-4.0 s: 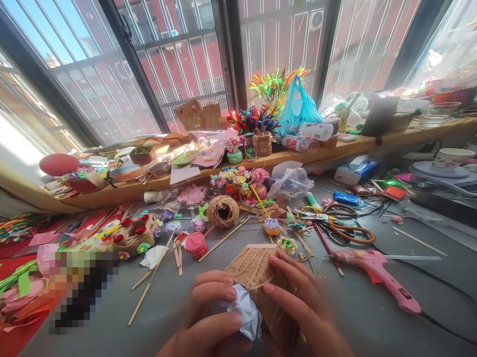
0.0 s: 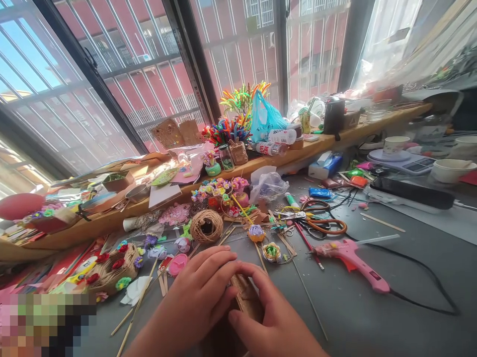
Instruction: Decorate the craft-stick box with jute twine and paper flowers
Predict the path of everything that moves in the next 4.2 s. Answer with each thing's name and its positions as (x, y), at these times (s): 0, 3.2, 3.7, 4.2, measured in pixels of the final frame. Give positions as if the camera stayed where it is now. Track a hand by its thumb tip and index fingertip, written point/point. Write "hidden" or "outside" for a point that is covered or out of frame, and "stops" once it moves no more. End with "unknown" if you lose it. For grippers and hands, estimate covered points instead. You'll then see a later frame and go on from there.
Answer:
twine-wrapped craft-stick box with paper flower: (238, 309) (226, 308) (229, 308) (223, 298)
right hand: (236, 319)/(229, 270) (261, 326)/(246, 295) (255, 331)/(242, 295) (246, 340)/(241, 281)

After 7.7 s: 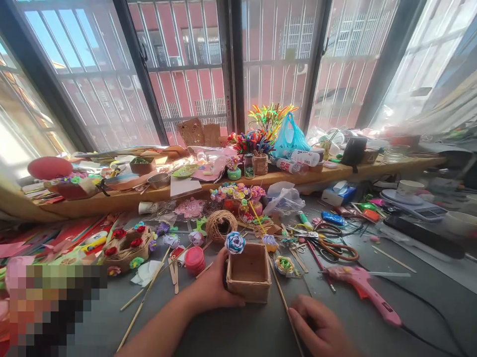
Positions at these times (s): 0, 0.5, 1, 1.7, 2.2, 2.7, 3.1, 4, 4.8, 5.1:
twine-wrapped craft-stick box with paper flower: (248, 273) (250, 278) (254, 280) (258, 280) (256, 278) (255, 291) (259, 281) (250, 281) (255, 274) (257, 274)
pink hot glue gun: (359, 280) (359, 280) (359, 280) (359, 280) (359, 280) (355, 278) (386, 273) (318, 261) (320, 258) (325, 259)
left hand: (240, 311)/(234, 248) (242, 320)/(240, 257) (245, 323)/(243, 259) (240, 326)/(243, 261) (239, 315)/(243, 260) (234, 323)/(245, 267) (238, 317)/(243, 260) (228, 296)/(242, 257) (237, 303)/(237, 252) (235, 306)/(237, 254)
right hand: (290, 309)/(308, 331) (284, 304)/(302, 325) (304, 352)/(300, 348) (302, 347)/(293, 344) (325, 333)/(300, 323) (368, 294)/(374, 291) (377, 288)/(375, 286) (310, 272)/(311, 276) (310, 268)/(310, 267) (311, 269)/(310, 265)

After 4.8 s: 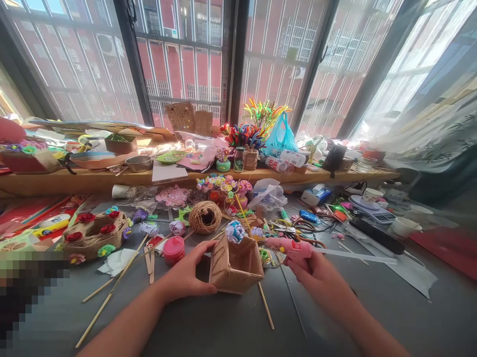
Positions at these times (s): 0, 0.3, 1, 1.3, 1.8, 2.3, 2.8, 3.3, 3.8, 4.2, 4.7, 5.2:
pink hot glue gun: (297, 251) (301, 252) (276, 271) (270, 281) (268, 286) (287, 273) (295, 281) (287, 275) (289, 274) (289, 273) (292, 272) (293, 271)
left hand: (215, 293)/(219, 243) (213, 296)/(219, 246) (220, 298)/(221, 244) (223, 292)/(223, 244) (223, 287)/(221, 244) (220, 283)/(220, 243) (217, 281)/(221, 242) (219, 282)/(222, 242) (220, 285)/(222, 242) (224, 289)/(223, 242) stops
right hand: (287, 260)/(287, 259) (288, 261)/(287, 257) (271, 286)/(262, 273) (267, 298)/(259, 287) (265, 304)/(258, 299) (282, 287)/(277, 278) (295, 293)/(287, 295) (289, 286)/(288, 295) (291, 284)/(288, 291) (289, 284)/(288, 291) (291, 288)/(299, 301) (290, 286)/(296, 297)

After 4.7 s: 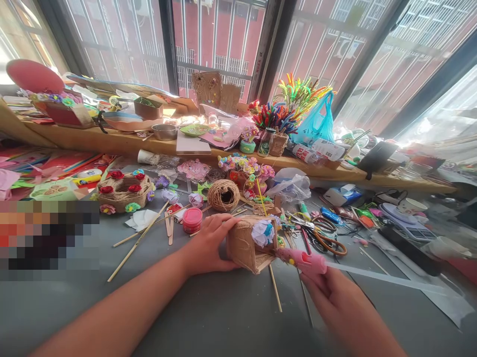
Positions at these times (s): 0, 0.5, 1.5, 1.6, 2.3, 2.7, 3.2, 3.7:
right hand: (306, 277)/(312, 291) (304, 275)/(308, 286) (303, 273)/(300, 264) (302, 273)/(300, 262) (305, 275)/(301, 271) (306, 273)/(300, 266) (305, 270)/(300, 262) (304, 270)/(302, 268)

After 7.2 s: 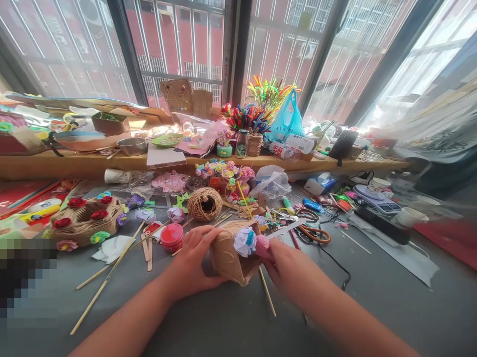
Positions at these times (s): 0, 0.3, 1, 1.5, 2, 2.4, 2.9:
pink hot glue gun: (263, 247) (275, 246) (265, 244) (262, 243) stops
right hand: (266, 256)/(266, 261) (281, 264)/(280, 264) (269, 254)/(268, 261) (265, 252)/(268, 254) (263, 250)/(260, 252) (262, 248)/(259, 252) (263, 244)/(264, 256)

